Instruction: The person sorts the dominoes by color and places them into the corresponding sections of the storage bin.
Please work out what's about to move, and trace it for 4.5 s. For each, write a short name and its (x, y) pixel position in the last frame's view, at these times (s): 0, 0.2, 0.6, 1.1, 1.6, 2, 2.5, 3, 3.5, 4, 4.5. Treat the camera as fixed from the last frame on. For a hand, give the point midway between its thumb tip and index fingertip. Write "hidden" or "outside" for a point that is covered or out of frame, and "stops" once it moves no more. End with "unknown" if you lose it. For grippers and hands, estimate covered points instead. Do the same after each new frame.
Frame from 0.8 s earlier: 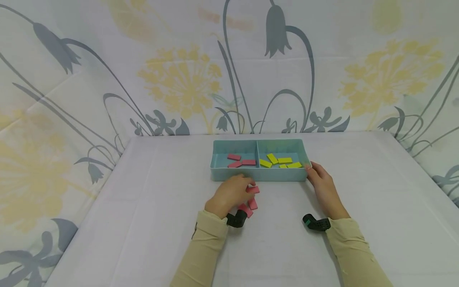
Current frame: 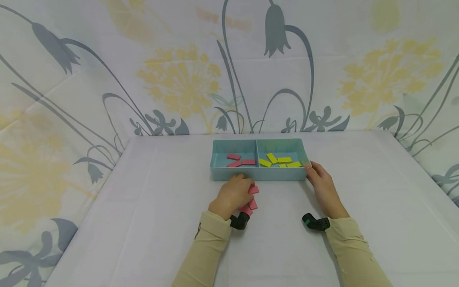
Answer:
left hand: (254, 191) (254, 191) (255, 191) (254, 192) (254, 192) (255, 189) (254, 189) (252, 187) (250, 185) (250, 180) (250, 181)

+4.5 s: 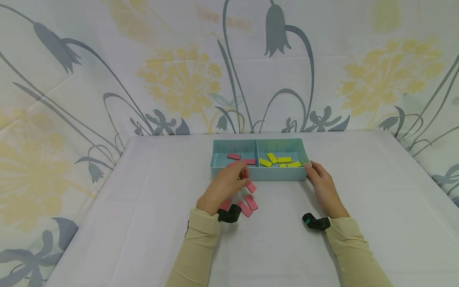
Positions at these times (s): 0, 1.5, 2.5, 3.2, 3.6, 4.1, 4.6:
pink domino: (250, 186) (241, 167) (235, 162) stops
left hand: (250, 180) (240, 162) (233, 160) (235, 161) (234, 161) (236, 161) (238, 161)

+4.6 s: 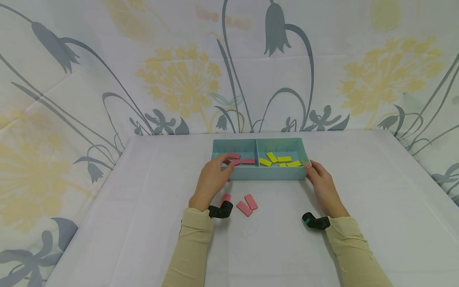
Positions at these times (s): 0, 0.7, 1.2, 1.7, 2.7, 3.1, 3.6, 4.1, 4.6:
left hand: (238, 160) (242, 161) (245, 170) (246, 178) (248, 187) (250, 191) (254, 196) stops

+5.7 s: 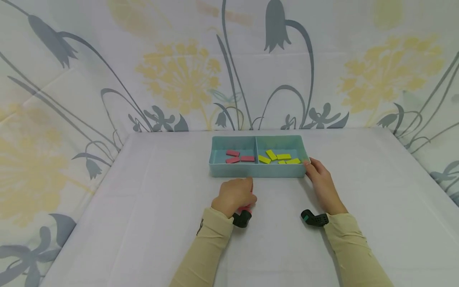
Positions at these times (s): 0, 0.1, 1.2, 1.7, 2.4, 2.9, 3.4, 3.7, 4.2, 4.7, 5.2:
pink domino: hidden hidden (249, 183) (244, 177) (234, 164) (235, 162) (235, 163) (236, 160) (230, 159) (228, 158) (227, 155)
left hand: (252, 196) (251, 196) (251, 188) (251, 181) (242, 166) (241, 162) (240, 161) (236, 159) (228, 157) stops

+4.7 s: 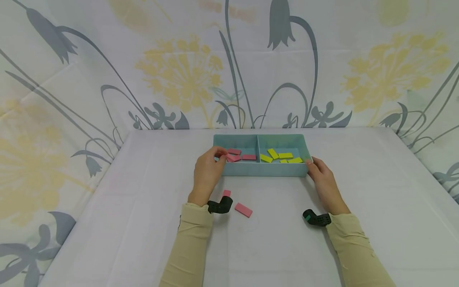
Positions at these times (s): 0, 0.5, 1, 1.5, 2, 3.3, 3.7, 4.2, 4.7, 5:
pink domino: (230, 157) (228, 154) (227, 153) (226, 150) (220, 152) hidden (216, 153) stops
left hand: (228, 155) (228, 153) (228, 153) (229, 153) (229, 153) (234, 156) (238, 162) (239, 173) (235, 184) (232, 187)

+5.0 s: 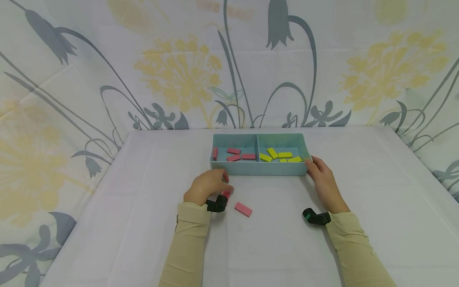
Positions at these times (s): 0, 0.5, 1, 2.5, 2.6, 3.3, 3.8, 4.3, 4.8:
pink domino: (226, 195) hidden hidden (240, 181) (241, 177) (241, 164) (235, 154) (230, 150) (228, 150)
left hand: (232, 186) (235, 190) (234, 189) (241, 174) (241, 171) (240, 161) (235, 154) (229, 151) (227, 151)

